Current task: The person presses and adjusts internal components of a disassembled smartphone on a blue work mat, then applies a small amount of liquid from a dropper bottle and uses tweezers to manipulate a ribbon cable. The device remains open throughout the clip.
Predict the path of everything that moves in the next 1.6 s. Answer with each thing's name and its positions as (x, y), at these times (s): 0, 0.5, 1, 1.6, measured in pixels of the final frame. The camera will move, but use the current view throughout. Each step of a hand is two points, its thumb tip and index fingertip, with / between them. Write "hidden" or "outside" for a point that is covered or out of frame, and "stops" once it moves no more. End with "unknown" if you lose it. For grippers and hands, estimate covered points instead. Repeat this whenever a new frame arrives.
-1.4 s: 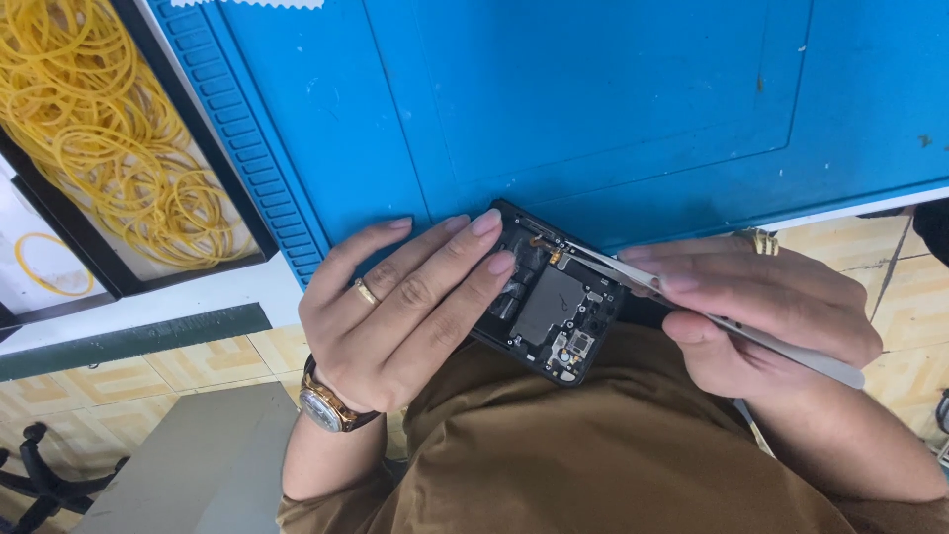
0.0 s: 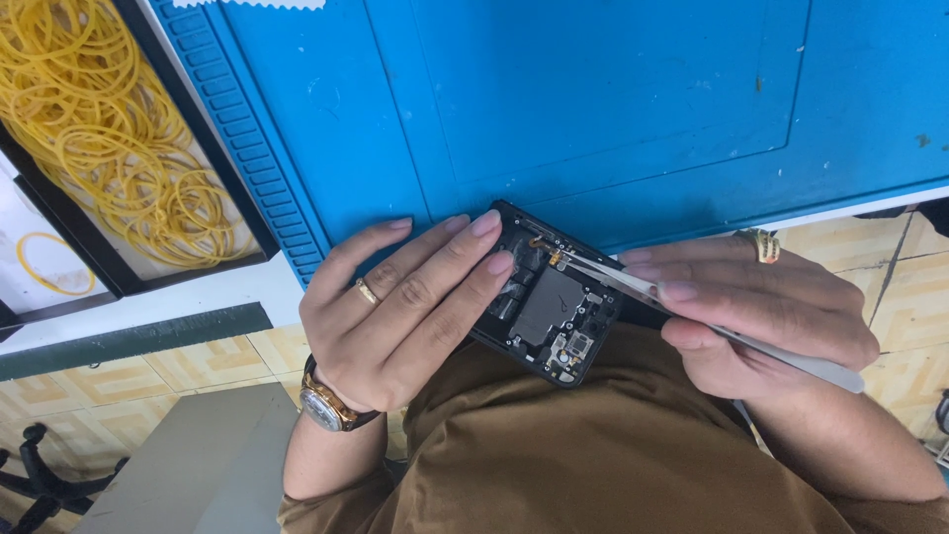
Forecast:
metal tweezers: (712, 320) (705, 322) (698, 323) (688, 326)
right hand: (664, 325)/(660, 291) (653, 326)/(656, 295) (651, 328)/(655, 302) (634, 326)/(646, 311)

